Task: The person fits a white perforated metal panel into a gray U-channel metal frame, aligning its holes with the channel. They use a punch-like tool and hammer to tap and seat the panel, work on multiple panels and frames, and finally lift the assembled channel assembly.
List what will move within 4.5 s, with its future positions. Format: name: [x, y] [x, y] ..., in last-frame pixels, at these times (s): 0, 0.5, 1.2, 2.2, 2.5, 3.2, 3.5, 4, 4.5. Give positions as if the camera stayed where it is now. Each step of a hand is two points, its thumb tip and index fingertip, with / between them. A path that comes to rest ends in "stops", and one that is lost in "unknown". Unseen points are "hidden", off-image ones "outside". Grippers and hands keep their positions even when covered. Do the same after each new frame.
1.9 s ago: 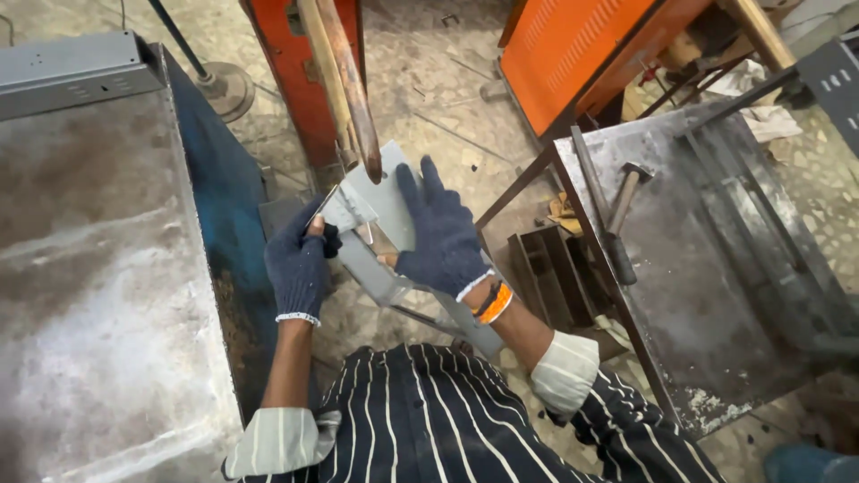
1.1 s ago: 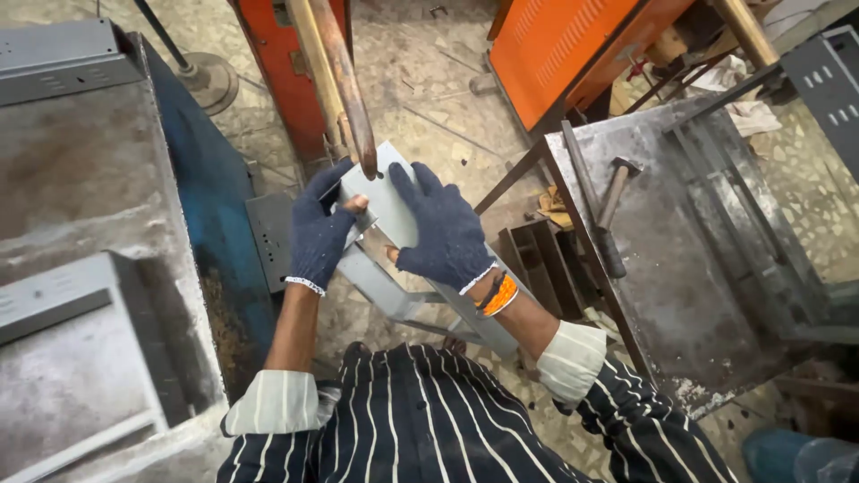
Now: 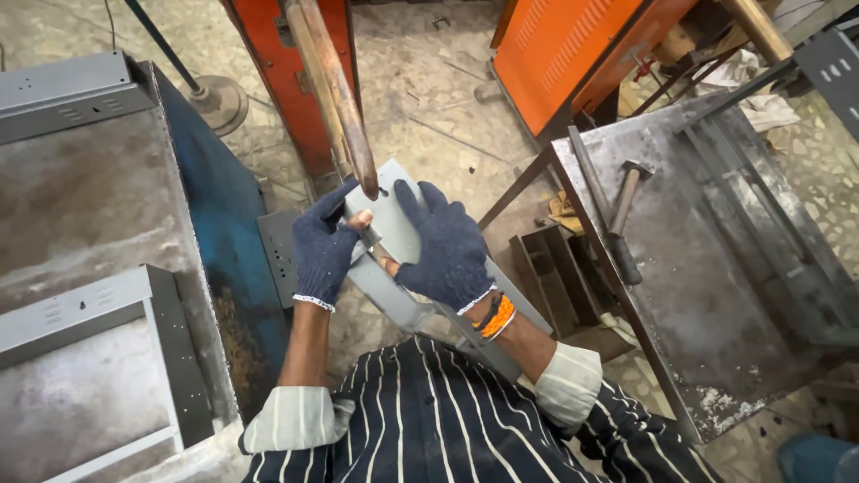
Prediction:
gray sheet-metal frame with perforated end panels: [423, 268] [428, 269] [437, 254] [426, 276] [426, 280] [429, 278] [434, 275] [430, 278] [443, 276]
small L-shaped metal strip: [362, 235] [367, 234] [346, 194] [329, 209] [327, 213] [335, 212] [332, 215] stops
left hand: [369, 215]/[355, 183] [371, 216]/[359, 185] [361, 192]/[345, 167] [347, 208]/[337, 191] [345, 207]/[335, 198] [337, 204]/[340, 198] [336, 204]/[342, 201] [342, 213]/[341, 191] [347, 212]/[343, 191]
right hand: [386, 264]/[404, 180] [389, 261]/[407, 179] [401, 257]/[405, 175] [402, 285]/[404, 192] [401, 287]/[405, 195] [402, 279]/[409, 192] [404, 282]/[409, 193] [401, 288]/[401, 194] [409, 279]/[403, 195]

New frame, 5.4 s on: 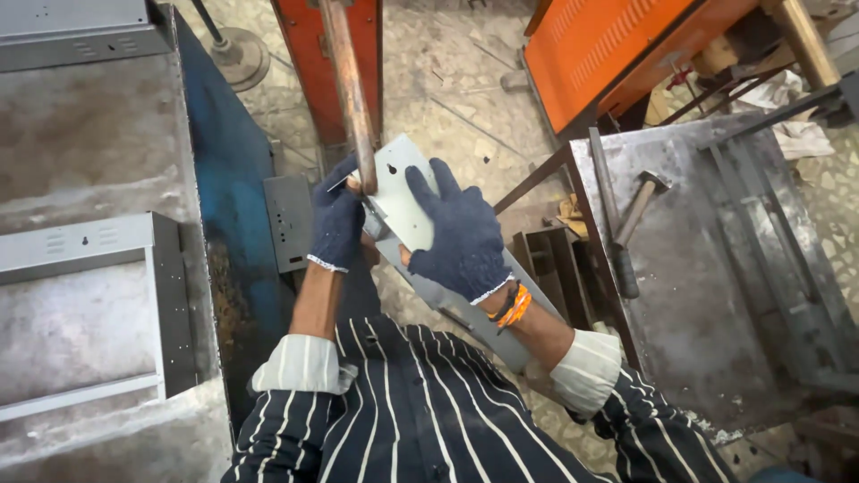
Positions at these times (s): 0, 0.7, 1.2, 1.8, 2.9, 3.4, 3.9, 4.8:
gray sheet-metal frame with perforated end panels: [443, 258] [443, 259] [441, 257] [438, 252] [445, 248] [459, 229] [459, 238] [461, 230]
small L-shaped metal strip: [344, 184] [365, 208] [365, 204] [366, 196] [370, 206] [377, 215] stops
left hand: [357, 178]/[366, 158] [372, 215]/[349, 171] [384, 220]/[355, 175] [393, 216]/[358, 172] [393, 221]/[363, 178] [403, 223]/[358, 188] stops
right hand: [407, 253]/[409, 168] [407, 254]/[412, 171] [408, 251]/[411, 173] [409, 249]/[413, 171] [422, 248]/[412, 168] [434, 243]/[409, 171] stops

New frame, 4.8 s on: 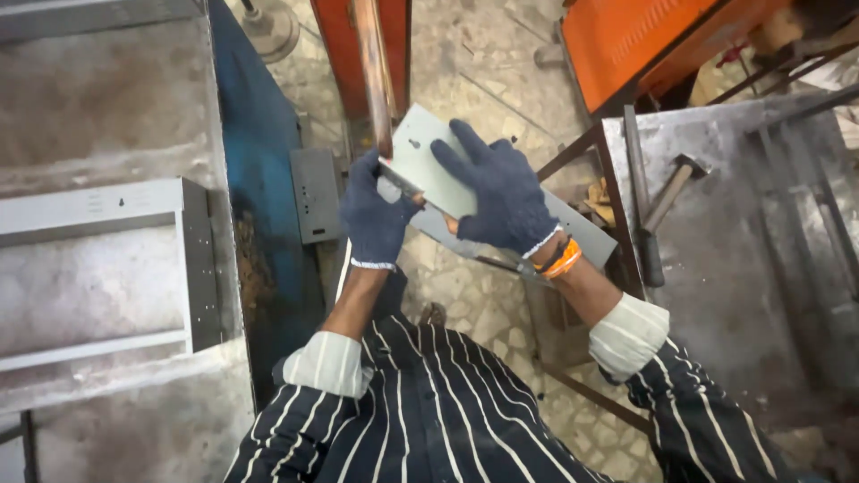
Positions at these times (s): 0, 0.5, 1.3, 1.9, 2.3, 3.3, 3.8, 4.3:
gray sheet-metal frame with perforated end panels: [481, 208] [469, 233] [470, 230] [461, 240] [452, 243] [467, 295] [409, 278] [359, 247]
small L-shaped metal strip: [396, 182] [394, 177] [394, 177] [395, 176] [406, 174] [351, 208] [406, 200] [480, 214]
left hand: [423, 197]/[378, 156] [419, 197]/[386, 147] [422, 194]/[386, 150] [423, 194]/[390, 145] [423, 197]/[400, 147] [342, 226]/[357, 232] [396, 217]/[398, 230] [469, 239]/[459, 244]
right hand: [449, 220]/[435, 150] [443, 233]/[438, 152] [444, 226]/[441, 148] [440, 234]/[446, 149] [435, 237]/[488, 154] [501, 362]/[604, 246] [574, 277]/[634, 223] [444, 273]/[449, 267]

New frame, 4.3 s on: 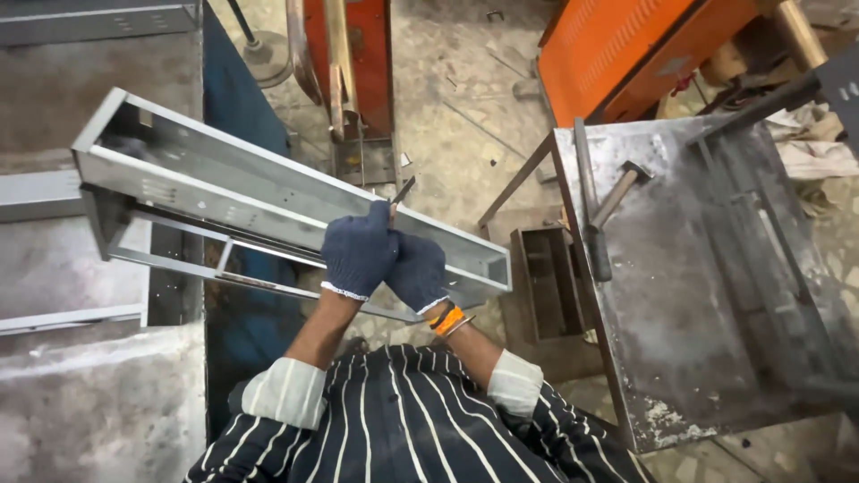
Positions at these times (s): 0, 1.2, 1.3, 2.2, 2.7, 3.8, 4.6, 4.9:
gray sheet-metal frame with perforated end panels: [289, 221] [350, 260] [354, 263] [232, 296] [270, 218] [277, 209] [276, 201] [275, 198]
small L-shaped metal strip: [403, 192] [212, 160] [225, 173] [257, 169] [274, 104] [263, 89] [294, 165] [329, 176]
left hand: [392, 215]/[383, 220] [188, 174]/[201, 184] [207, 186]/[215, 200] [245, 180]/[262, 202] [258, 121]/[272, 144] [255, 103]/[272, 122] [284, 179]/[287, 165] [293, 164]/[280, 112]
right hand: [376, 252]/[382, 248] [428, 268]/[443, 251] [432, 272]/[445, 254] [348, 250]/[343, 224] [314, 192]/[348, 127] [323, 180]/[347, 113] [292, 175]/[313, 147] [350, 169]/[354, 161]

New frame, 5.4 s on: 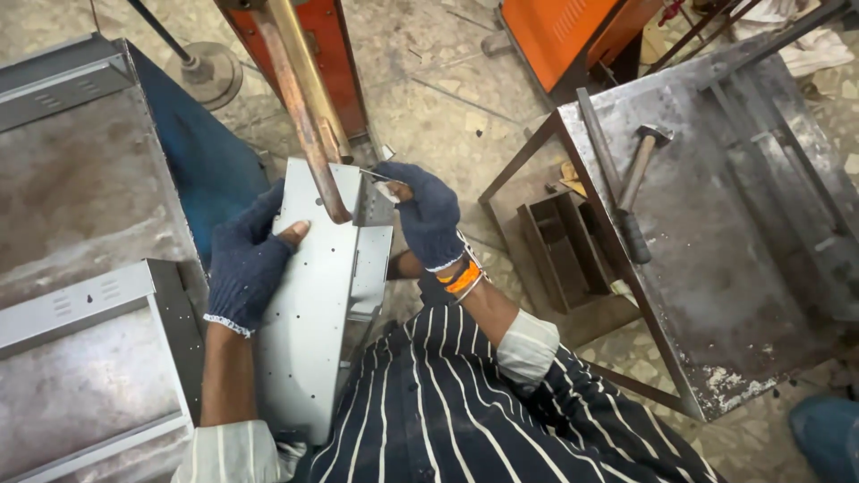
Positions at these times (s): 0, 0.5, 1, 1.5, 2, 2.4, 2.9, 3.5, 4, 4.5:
small L-shaped metal strip: [383, 184] [352, 173] [366, 197] [372, 203] [370, 207] [371, 204] [366, 193] [366, 204] [367, 203] [367, 214]
right hand: [400, 181]/[387, 167] [359, 165]/[341, 159] [349, 233]/[350, 157] [340, 224]/[357, 163] [337, 229]/[355, 166] [346, 232]/[352, 166] [360, 183]/[346, 168] [360, 182]/[349, 171] [361, 183]/[349, 171] [349, 252]/[354, 174]

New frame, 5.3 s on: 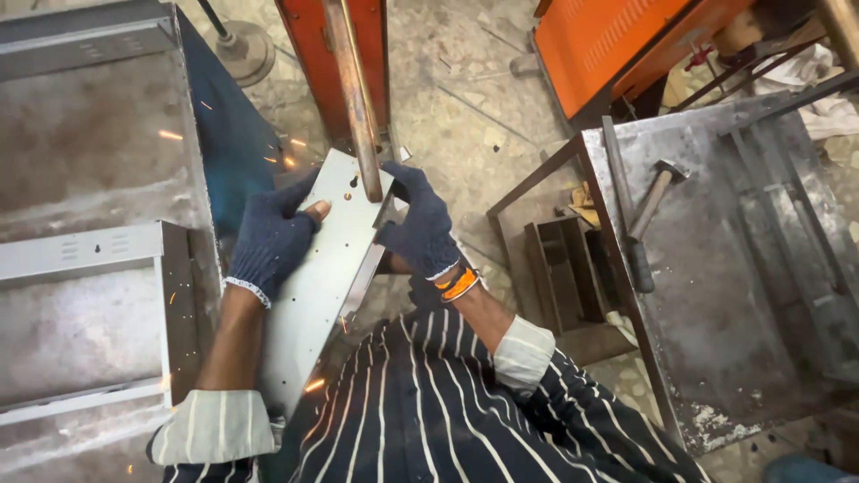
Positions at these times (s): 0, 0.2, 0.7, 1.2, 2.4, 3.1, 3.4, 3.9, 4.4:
gray sheet-metal frame with perforated end panels: [319, 279] [321, 271] [325, 258] [267, 249] [321, 321] [496, 386] [525, 352] [680, 341] outside
small L-shaped metal strip: [391, 199] [391, 194] [396, 189] [380, 215] hidden [588, 337] [637, 311] [672, 178] [711, 142]
left hand: [326, 203]/[322, 169] [326, 192]/[324, 161] [328, 173]/[327, 145] [319, 168]/[306, 155] [353, 233]/[346, 248] [570, 341]/[561, 325] [633, 328]/[609, 327] [676, 189]/[660, 191] [714, 161]/[695, 173]
right hand: [362, 227]/[387, 164] [367, 215]/[390, 156] [379, 205]/[397, 143] [369, 238]/[389, 176] [442, 264]/[438, 246] [618, 349]/[612, 331] [612, 410]/[617, 379] [689, 365]/[713, 363] outside

